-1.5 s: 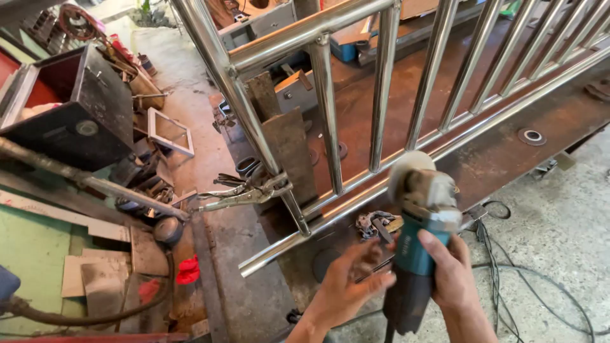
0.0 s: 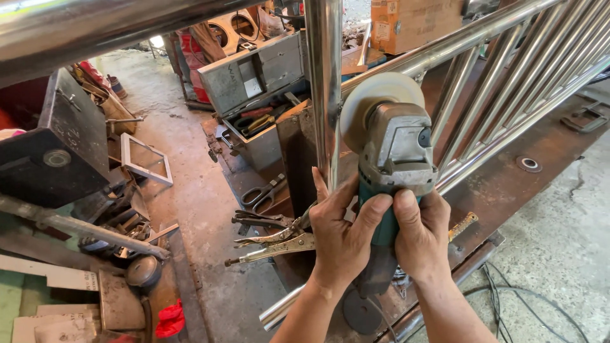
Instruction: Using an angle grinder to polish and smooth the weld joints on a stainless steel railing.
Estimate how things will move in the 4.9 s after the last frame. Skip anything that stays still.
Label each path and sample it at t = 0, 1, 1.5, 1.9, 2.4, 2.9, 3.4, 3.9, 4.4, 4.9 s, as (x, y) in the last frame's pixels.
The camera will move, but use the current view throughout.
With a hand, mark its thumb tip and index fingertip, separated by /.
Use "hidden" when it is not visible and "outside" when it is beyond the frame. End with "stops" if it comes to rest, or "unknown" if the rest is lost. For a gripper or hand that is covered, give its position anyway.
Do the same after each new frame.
teal angle grinder with polishing disc: (391, 183) (392, 190) (377, 200) (383, 203) (381, 201) (387, 204) (384, 175) stops
left hand: (388, 198)/(374, 169) (387, 207)/(378, 178) (384, 215)/(371, 195) (395, 214)/(386, 197) (392, 211)/(380, 197) (389, 212)/(377, 187) (383, 189)/(362, 164) stops
right hand: (404, 197)/(389, 183) (414, 201)/(395, 196) (392, 207)/(374, 195) (396, 207)/(379, 197) (397, 209)/(383, 191) (402, 213)/(388, 203) (400, 192)/(385, 176) (398, 197)/(382, 178) stops

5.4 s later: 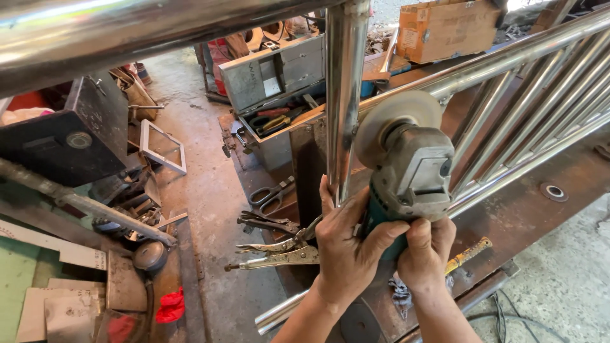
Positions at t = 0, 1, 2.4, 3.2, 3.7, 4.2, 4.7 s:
teal angle grinder with polishing disc: (406, 203) (414, 214) (372, 244) (433, 206) stops
left hand: (405, 223)/(383, 189) (411, 233)/(396, 204) (321, 227)/(329, 219) (434, 233)/(416, 197) (432, 234)/(419, 203) (434, 232)/(421, 202) (434, 231)/(418, 198)
right hand: (422, 224)/(402, 205) (431, 227)/(412, 208) (428, 282)/(414, 217) (440, 226)/(426, 200) (444, 227)/(426, 198) stops

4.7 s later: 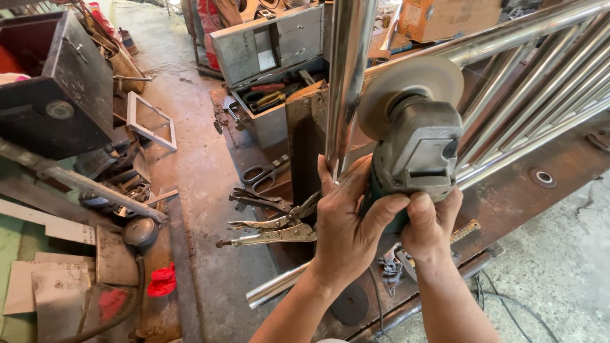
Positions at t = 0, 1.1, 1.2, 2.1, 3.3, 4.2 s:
teal angle grinder with polishing disc: (413, 178) (421, 188) (414, 185) (417, 196) (406, 200) (408, 201)
left hand: (408, 198)/(395, 167) (409, 210)/(398, 168) (404, 205)/(396, 168) (406, 210)/(405, 186) (390, 207)/(395, 180) (397, 209)/(398, 178)
right hand: (421, 199)/(405, 170) (421, 214)/(412, 192) (415, 207)/(412, 184) (425, 222)/(416, 196) (413, 218)/(409, 193) (414, 218)/(409, 193)

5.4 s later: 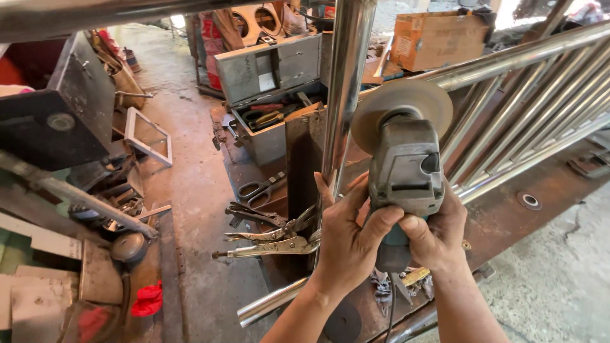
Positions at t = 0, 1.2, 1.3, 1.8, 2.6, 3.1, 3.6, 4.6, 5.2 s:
teal angle grinder with polishing disc: (404, 191) (417, 181) (418, 179) (417, 179) (414, 202) (406, 202) (401, 202) (401, 209) (391, 210)
left hand: (402, 211)/(397, 185) (425, 205)/(407, 174) (426, 203)/(408, 173) (424, 201)/(406, 172) (405, 217)/(404, 190) (390, 215)/(391, 194) (384, 214)/(388, 195) (377, 217)/(385, 198) (363, 214)/(375, 191)
right hand: (404, 220)/(410, 178) (423, 213)/(417, 181) (424, 212)/(419, 185) (422, 210)/(417, 187) (423, 222)/(418, 195) (417, 221)/(414, 198) (413, 220)/(411, 199) (414, 225)/(409, 204) (407, 228)/(403, 207)

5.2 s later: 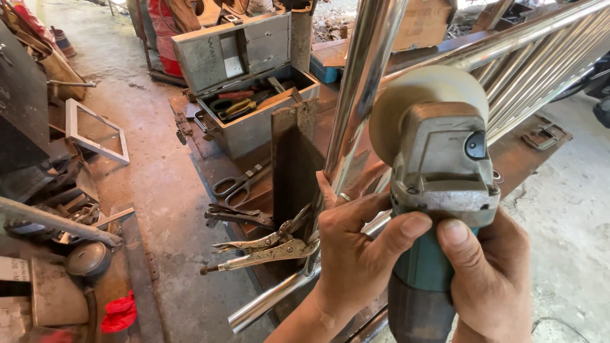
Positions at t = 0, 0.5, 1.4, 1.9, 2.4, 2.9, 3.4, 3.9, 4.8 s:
teal angle grinder with polishing disc: (438, 210) (446, 193) (459, 173) (457, 173) (458, 171) (464, 182) (459, 174) (456, 169) (455, 168)
left hand: (429, 223)/(424, 191) (462, 223)/(443, 190) (484, 201)/(453, 171) (482, 204)/(452, 175) (482, 203)/(453, 176) (481, 208)/(456, 182) (473, 211)/(446, 173) (467, 209)/(440, 164) (470, 208)/(442, 169)
right hand: (450, 227)/(436, 203) (449, 228)/(440, 195) (460, 203)/(447, 168) (456, 204)/(445, 177) (461, 205)/(448, 183) (466, 211)/(453, 183) (452, 209)/(453, 162) (445, 209)/(450, 151) (449, 211)/(451, 150)

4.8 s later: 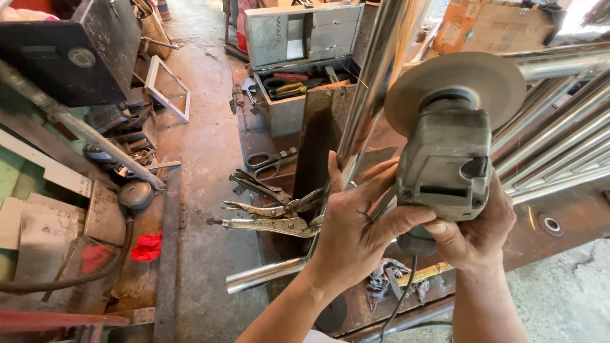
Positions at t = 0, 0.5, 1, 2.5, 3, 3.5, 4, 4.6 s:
teal angle grinder with polishing disc: (444, 179) (449, 181) (450, 182) (450, 236) (489, 216) (460, 216) (450, 209) (457, 207)
left hand: (428, 217)/(422, 174) (430, 218)/(424, 175) (433, 219)/(427, 177) (489, 267)/(446, 222) (532, 251)/(496, 211) (531, 250)/(492, 214) (518, 249)/(479, 219) (525, 250)/(488, 225)
right hand: (431, 225)/(458, 163) (433, 226)/(457, 174) (437, 227)/(460, 175) (463, 260)/(431, 227) (504, 228)/(459, 211) (466, 226)/(428, 208) (465, 200)/(420, 193) (481, 198)/(431, 186)

